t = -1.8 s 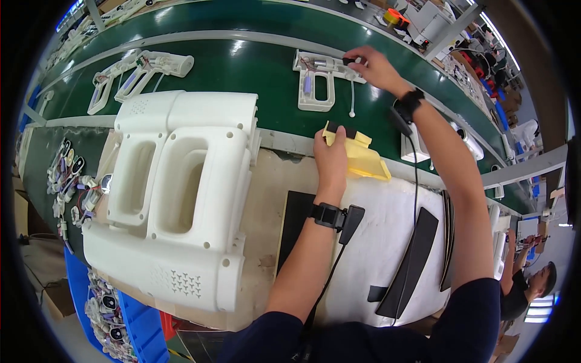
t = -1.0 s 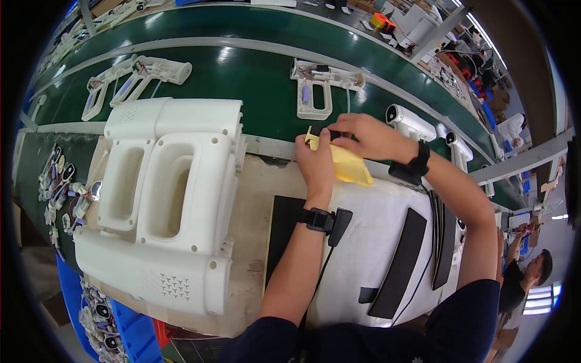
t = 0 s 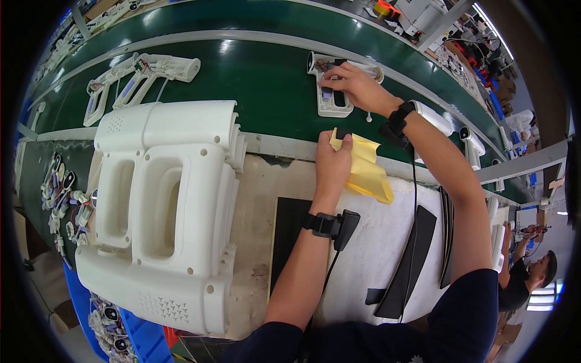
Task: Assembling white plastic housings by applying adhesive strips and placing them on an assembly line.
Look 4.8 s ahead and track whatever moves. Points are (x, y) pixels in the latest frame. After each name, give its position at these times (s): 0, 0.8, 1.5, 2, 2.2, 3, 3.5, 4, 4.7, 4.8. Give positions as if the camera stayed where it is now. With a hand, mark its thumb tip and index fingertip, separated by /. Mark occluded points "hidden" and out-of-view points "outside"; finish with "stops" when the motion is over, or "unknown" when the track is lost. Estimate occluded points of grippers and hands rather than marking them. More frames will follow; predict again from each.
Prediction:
yellow backing paper: (365, 170) (369, 176) (372, 182) (375, 200) (371, 208) (374, 211) (374, 208) (375, 208) (358, 190) (357, 186)
small black foam pad: (327, 89) (356, 96) (356, 96) (356, 96) (356, 96) hidden hidden hidden hidden hidden
small black foam pad: (342, 133) hidden hidden (376, 164) (374, 171) (378, 174) (379, 172) (380, 172) hidden hidden
white plastic housing cover: (159, 270) (160, 267) (380, 156) (387, 86) (369, 85) (372, 89) (371, 95) (377, 98) (392, 98) (392, 98)
left hand: (348, 136)/(341, 135) (355, 135)/(345, 120) (349, 137)/(360, 130) (382, 166)/(376, 166) (380, 175)/(371, 172) (382, 178)/(371, 176) (385, 175)/(375, 172) (385, 177)/(376, 176) (365, 148)/(362, 149) (364, 147)/(362, 149)
right hand: (347, 90)/(322, 83) (223, 223)/(175, 223) (395, 171)/(390, 146) (404, 87)/(392, 59) (387, 84)/(372, 60) (385, 96)/(372, 67) (385, 78)/(384, 76) (396, 82)/(398, 88) (367, 152)/(360, 140) (368, 154)/(363, 140)

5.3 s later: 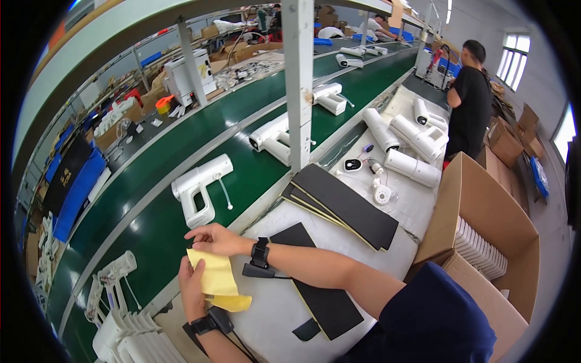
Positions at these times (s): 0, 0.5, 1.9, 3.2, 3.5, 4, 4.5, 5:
yellow backing paper: (216, 275) (208, 271) (218, 289) (180, 254) (176, 266) (205, 252) (197, 254) (210, 277)
small black foam pad: hidden (191, 233) (196, 223) (196, 224) (199, 223) (209, 215) (150, 205) (140, 228)
left hand: (203, 261)/(200, 255) (195, 265)/(197, 256) (203, 262)/(196, 258) (170, 260)/(169, 251) (176, 264)/(170, 253) (203, 247)/(191, 246) (196, 254)/(189, 241) (197, 248)/(214, 263)
right hand: (196, 247)/(187, 239) (193, 230)/(188, 227) (198, 229)/(196, 223) (197, 227)/(196, 222) (199, 227)/(198, 222) (210, 218)/(207, 212) (152, 208)/(150, 201) (142, 232)/(139, 224)

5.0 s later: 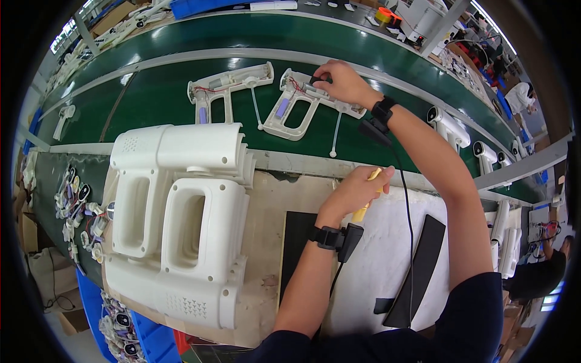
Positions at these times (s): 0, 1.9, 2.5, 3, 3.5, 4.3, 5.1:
yellow backing paper: (366, 198) (429, 249) (218, 362) (213, 287) hidden hidden hidden
small black foam pad: (316, 81) hidden hidden hidden hidden (407, 107) (407, 107)
black foam sheet with yellow backing: (464, 244) (464, 244) (467, 230) (494, 217) (379, 340) (421, 260) (385, 229)
small black foam pad: hidden hidden hidden hidden hidden (443, 195) (388, 114)
left hand: (392, 168)/(382, 191) (465, 194)/(442, 224) outside/(203, 342) (207, 289)/(195, 292) outside/(294, 326) (436, 233)/(439, 209) (384, 190)/(384, 174)
right hand: (316, 85)/(317, 76) (475, 258)/(486, 242) (464, 239)/(474, 204) (515, 226)/(521, 194) (402, 338)/(398, 261) (450, 199)/(436, 189) (389, 120)/(385, 111)

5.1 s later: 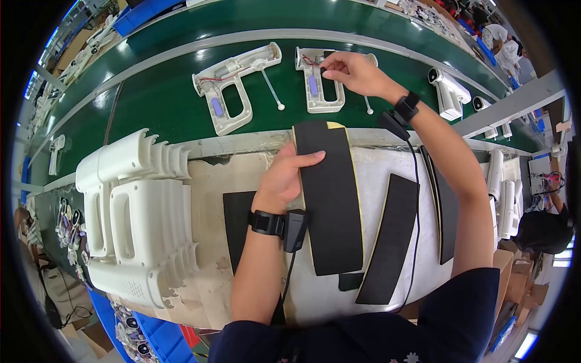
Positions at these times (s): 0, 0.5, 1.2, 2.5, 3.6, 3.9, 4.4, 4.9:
black foam sheet with yellow backing: (330, 198) (329, 195) (336, 224) (330, 194) (329, 195) (329, 194) (339, 204) (329, 188)
small black foam pad: (324, 71) (323, 87) hidden hidden hidden hidden hidden hidden
white plastic housing cover: (107, 172) (107, 172) (93, 178) (364, 70) (370, 76) (374, 77) (383, 73) (383, 73)
white housing half with wiring and tube: (230, 79) (230, 79) (230, 79) (230, 79) (230, 79) (230, 79) (301, 73) (223, 74)
left hand: (323, 154)/(325, 137) (325, 151)/(326, 133) (326, 153)/(323, 125) (329, 154)/(325, 133) (324, 153)/(320, 132) (325, 152)/(320, 131) (340, 157)/(338, 139) (308, 128)/(302, 117)
right hand: (325, 76)/(321, 69) (345, 91)/(322, 89) (117, 177)/(113, 155) (385, 67)/(365, 46) (376, 50)/(383, 56) (382, 54)/(388, 64) (322, 79)/(328, 65) (246, 92)/(248, 82)

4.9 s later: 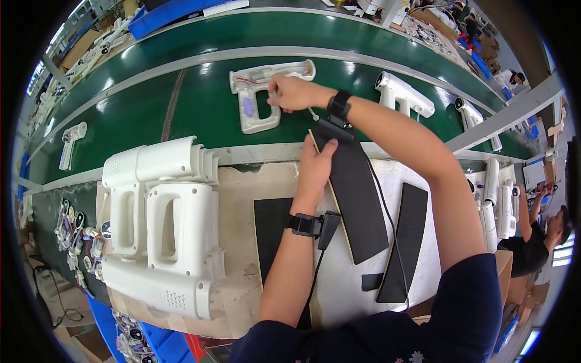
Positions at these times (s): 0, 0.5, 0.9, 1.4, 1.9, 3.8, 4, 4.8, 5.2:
black foam sheet with yellow backing: (354, 195) (336, 180) (324, 171) (324, 174) (334, 178) (354, 169) (374, 215) (359, 202) (358, 198)
white housing half with wiring and tube: (263, 83) (250, 85) stops
small black foam pad: hidden (315, 118) (265, 65) (271, 71) (271, 71) (271, 71) hidden hidden hidden
small black foam pad: hidden (304, 124) (301, 127) (303, 128) (311, 122) (299, 98) stops
white plastic housing cover: (165, 272) (165, 272) (165, 272) (165, 272) (165, 272) (178, 232) (348, 110) (339, 74) (333, 81)
left hand: (335, 141)/(327, 131) (317, 130)/(317, 125) (317, 130)/(317, 126) (320, 133)/(316, 131) (332, 132)/(328, 128) (349, 151)/(349, 130) (344, 141)/(354, 127) (367, 157)/(373, 153) (375, 162)/(374, 157)
right hand: (273, 104)/(274, 95) (327, 122)/(322, 122) (273, 70)/(274, 61) (284, 75)/(283, 66) (316, 118)/(307, 119) (270, 232)/(242, 231) (359, 176)/(362, 162) (365, 74)/(344, 51) (354, 78)/(333, 59)

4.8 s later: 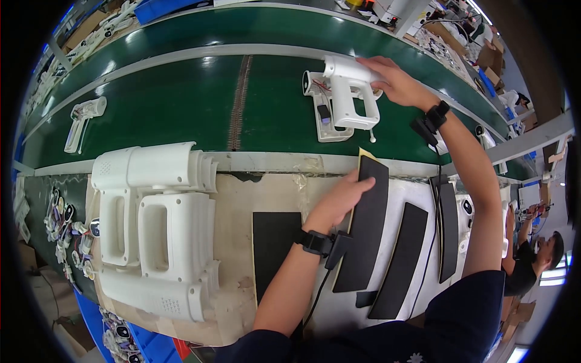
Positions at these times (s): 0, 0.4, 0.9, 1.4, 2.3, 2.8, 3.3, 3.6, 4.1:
black foam sheet with yellow backing: (365, 225) (363, 220) (364, 220) (372, 216) (373, 244) (367, 261) stops
white housing half with wiring and tube: (323, 100) (323, 100) (323, 100) (323, 100) (385, 117) (405, 108) (396, 106) (400, 110) (360, 119)
white plastic housing cover: (352, 83) (345, 90) (348, 94) (352, 98) (364, 105) (365, 81) (364, 84) (376, 91) (350, 109)
left hand: (373, 174)/(379, 170) (381, 181)/(379, 174) (378, 182)/(378, 178) (378, 182)/(374, 177) (381, 207)/(370, 173) (362, 139)/(358, 142) (364, 147)/(349, 139) (362, 148)/(352, 141) (333, 136)/(336, 146)
right hand: (378, 86)/(360, 60) (366, 88)/(346, 66) (369, 95)/(350, 73) (362, 67)/(362, 73) (384, 117)/(382, 111) (358, 110)/(345, 112) (368, 115)/(340, 107) (379, 113)/(347, 104) (342, 114)/(326, 123)

